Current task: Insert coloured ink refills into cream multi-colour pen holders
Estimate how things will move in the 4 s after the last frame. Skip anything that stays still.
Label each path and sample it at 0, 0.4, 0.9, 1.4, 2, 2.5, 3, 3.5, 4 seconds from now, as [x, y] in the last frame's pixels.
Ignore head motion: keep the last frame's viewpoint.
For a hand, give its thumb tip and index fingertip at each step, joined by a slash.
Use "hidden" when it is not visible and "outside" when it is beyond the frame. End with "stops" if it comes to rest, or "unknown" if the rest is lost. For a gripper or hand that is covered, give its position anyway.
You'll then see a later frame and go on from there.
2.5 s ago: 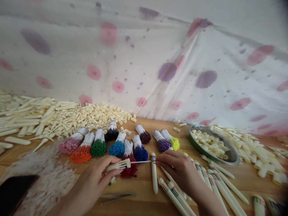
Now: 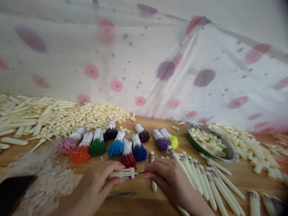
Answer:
cream multi-colour pen holder: [122, 174] [122, 174] [122, 173] [121, 171] [121, 171] [123, 173] [124, 174] [125, 176] [119, 167]
left hand: [119, 176]/[125, 171] [119, 177]/[125, 171] [119, 176]/[125, 171] [118, 174]/[123, 167] [118, 172]/[123, 167] [119, 174]/[124, 168] [121, 177]/[125, 169] [119, 177]/[125, 170] [115, 169]/[118, 168]
right hand: [144, 173]/[143, 176] [143, 166]/[134, 180] [136, 168]/[134, 177] [135, 168]/[126, 177] [136, 170]/[126, 177] [134, 171]/[125, 179] [135, 172]/[134, 179] [134, 174]/[134, 183] [142, 162]/[137, 167]

